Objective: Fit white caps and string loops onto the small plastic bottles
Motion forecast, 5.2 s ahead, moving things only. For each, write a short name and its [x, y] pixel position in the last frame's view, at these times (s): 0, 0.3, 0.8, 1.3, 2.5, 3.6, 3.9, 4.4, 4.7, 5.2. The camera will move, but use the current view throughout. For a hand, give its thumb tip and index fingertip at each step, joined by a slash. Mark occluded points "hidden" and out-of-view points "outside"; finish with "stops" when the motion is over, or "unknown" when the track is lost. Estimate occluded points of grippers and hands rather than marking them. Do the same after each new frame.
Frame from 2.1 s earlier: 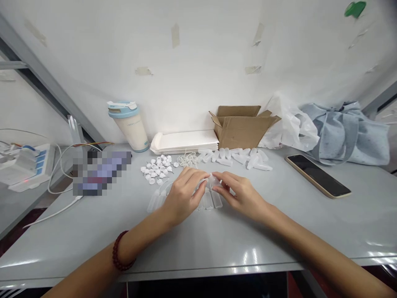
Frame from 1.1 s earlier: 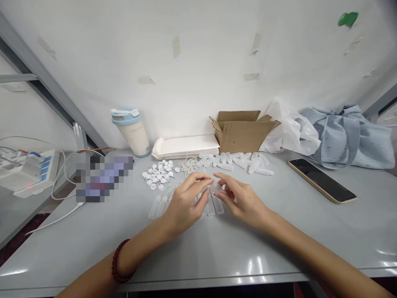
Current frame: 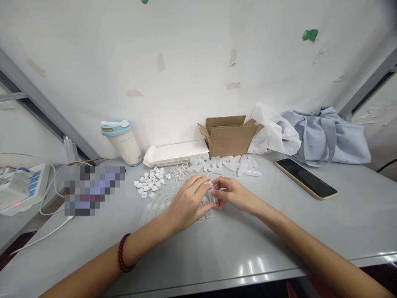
small translucent plastic bottle: [213, 190] [213, 200] [214, 206] [213, 205] [215, 208] stops
small translucent plastic bottle: hidden hidden hidden hidden [214, 174] [210, 176] [209, 177] [207, 181] [203, 187] [205, 185]
white cap with string loop: [211, 183] [210, 191] [212, 195] [209, 192] [210, 196] stops
white cap with string loop: hidden hidden hidden hidden [171, 164] [177, 167] [175, 163] [179, 166] [195, 179] [202, 179]
left hand: [214, 202]/[215, 190] [215, 206]/[215, 194] [214, 215]/[215, 200] [210, 208]/[206, 193] [170, 162]/[171, 163] [176, 166]/[177, 168] [174, 164]/[176, 166] [176, 169]/[178, 172] [192, 180]/[196, 183] [196, 187]/[204, 187]
right hand: [211, 193]/[212, 190] [213, 198]/[211, 195] [213, 202]/[213, 202] [214, 191]/[215, 190] [218, 178]/[213, 173] [214, 181]/[209, 176] [213, 182]/[209, 176] [210, 185]/[205, 179] [204, 195]/[200, 184] [206, 191]/[201, 179]

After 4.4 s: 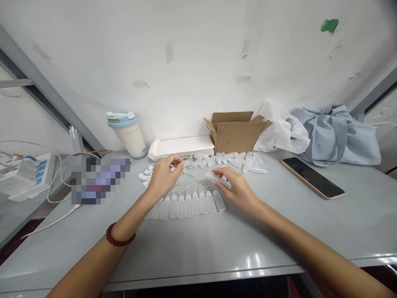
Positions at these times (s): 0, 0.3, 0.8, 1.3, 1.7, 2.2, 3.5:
small translucent plastic bottle: [212, 176] [207, 182] [210, 180] [212, 181] [219, 183] [227, 200] [227, 201]
white cap with string loop: [184, 161] [200, 173] [207, 174] [210, 175] [219, 176] [223, 187] [223, 190]
left hand: [182, 163]/[183, 165] [199, 174]/[202, 177] [202, 181]/[211, 181] [204, 185]/[213, 181] [221, 194]/[222, 179] [229, 207]/[228, 192] [184, 177]/[192, 180]
right hand: [215, 180]/[211, 174] [210, 189]/[206, 178] [212, 186]/[207, 173] [211, 186]/[213, 178] [219, 184]/[221, 180] [229, 191]/[230, 196] [231, 163]/[224, 160]

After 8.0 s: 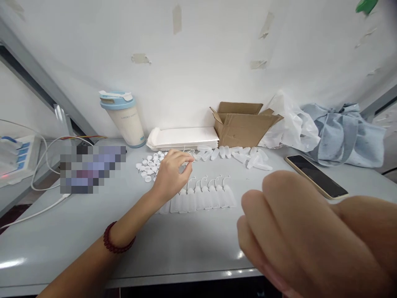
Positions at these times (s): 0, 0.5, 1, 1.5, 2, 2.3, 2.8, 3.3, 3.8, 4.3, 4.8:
small translucent plastic bottle: hidden hidden hidden hidden [200, 154] [201, 153] [219, 166] [216, 172] [215, 179] [221, 178] [215, 175]
white cap with string loop: [192, 157] [194, 158] [192, 155] [190, 152] [189, 153] [189, 154] [196, 159] [203, 168] [209, 173] [217, 171] [212, 165]
left hand: [190, 161]/[196, 164] [189, 162]/[197, 163] [187, 159]/[194, 159] [183, 157]/[191, 157] [183, 158]/[190, 158] [183, 158]/[189, 157] [194, 162]/[197, 162] [207, 168]/[205, 169] [216, 178]/[219, 179] [220, 183]/[218, 173] [215, 175]/[217, 168]

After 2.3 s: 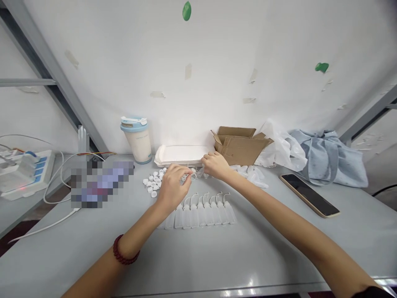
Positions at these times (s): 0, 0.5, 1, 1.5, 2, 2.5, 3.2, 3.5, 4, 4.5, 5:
small translucent plastic bottle: [202, 171] [220, 184] [218, 189] [219, 196] [224, 195] [219, 192] [235, 202] [236, 210] stops
white cap with string loop: [192, 171] [199, 176] [205, 185] [211, 190] [218, 188] [214, 183] [231, 190] [234, 197] [233, 198] stops
left hand: [188, 175]/[194, 175] [198, 180]/[201, 180] [210, 185]/[208, 186] [218, 195]/[221, 196] [222, 199]/[220, 190] [217, 192]/[219, 186] [240, 208]/[236, 198] [240, 220]/[238, 206] [239, 222]/[235, 207] [233, 205]/[224, 192] [186, 180]/[190, 180]
right hand: [206, 166]/[204, 165] [226, 186]/[225, 182] [226, 195]/[224, 188] [219, 206]/[213, 187] [224, 199]/[219, 186] [222, 200]/[216, 185] [234, 196]/[238, 203] [240, 208]/[241, 209] [240, 209]/[237, 208] [238, 197]/[239, 196] [223, 172]/[218, 171]

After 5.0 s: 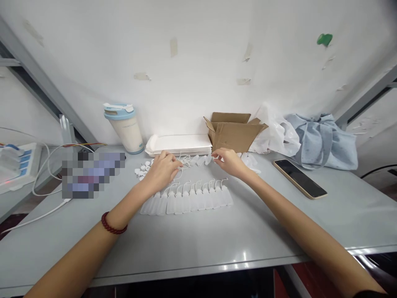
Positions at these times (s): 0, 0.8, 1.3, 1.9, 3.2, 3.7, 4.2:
small translucent plastic bottle: [208, 160] [203, 162] [202, 162] [207, 175] [206, 185] [215, 183] [236, 180]
white cap with string loop: hidden [176, 161] [174, 159] [195, 174] [201, 183] [211, 174] [234, 169]
left hand: [178, 168]/[182, 168] [175, 162]/[177, 164] [177, 160]/[174, 160] [195, 173]/[195, 173] [204, 181]/[203, 185] [210, 188]/[213, 176] [239, 187]/[238, 174]
right hand: [216, 160]/[211, 158] [209, 161]/[199, 160] [201, 164]/[199, 160] [210, 180]/[207, 174] [207, 191]/[203, 185] [216, 180]/[210, 176] [239, 174]/[232, 175]

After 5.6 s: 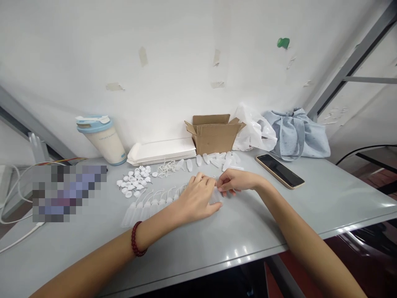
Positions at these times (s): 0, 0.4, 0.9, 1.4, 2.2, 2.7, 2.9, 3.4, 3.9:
small translucent plastic bottle: hidden [189, 165] [187, 163] [184, 159] [178, 157] [188, 160] [197, 166] [215, 163] [227, 186]
white cap with string loop: hidden hidden hidden [173, 157] [176, 154] [191, 153] [198, 154] [213, 152] [223, 172]
left hand: [221, 204]/[217, 192] [171, 174]/[174, 171] [171, 168]/[174, 170] [172, 157]/[173, 157] [174, 156]/[179, 154] [188, 165]/[192, 156] [202, 175]/[202, 162] [222, 173]/[218, 160] [224, 196]/[225, 180]
right hand: [220, 191]/[223, 194] [209, 168]/[205, 169] [194, 163]/[191, 167] [187, 161]/[186, 160] [181, 162]/[178, 155] [193, 165]/[190, 157] [199, 168]/[199, 162] [214, 165]/[218, 162] [227, 184]/[231, 189]

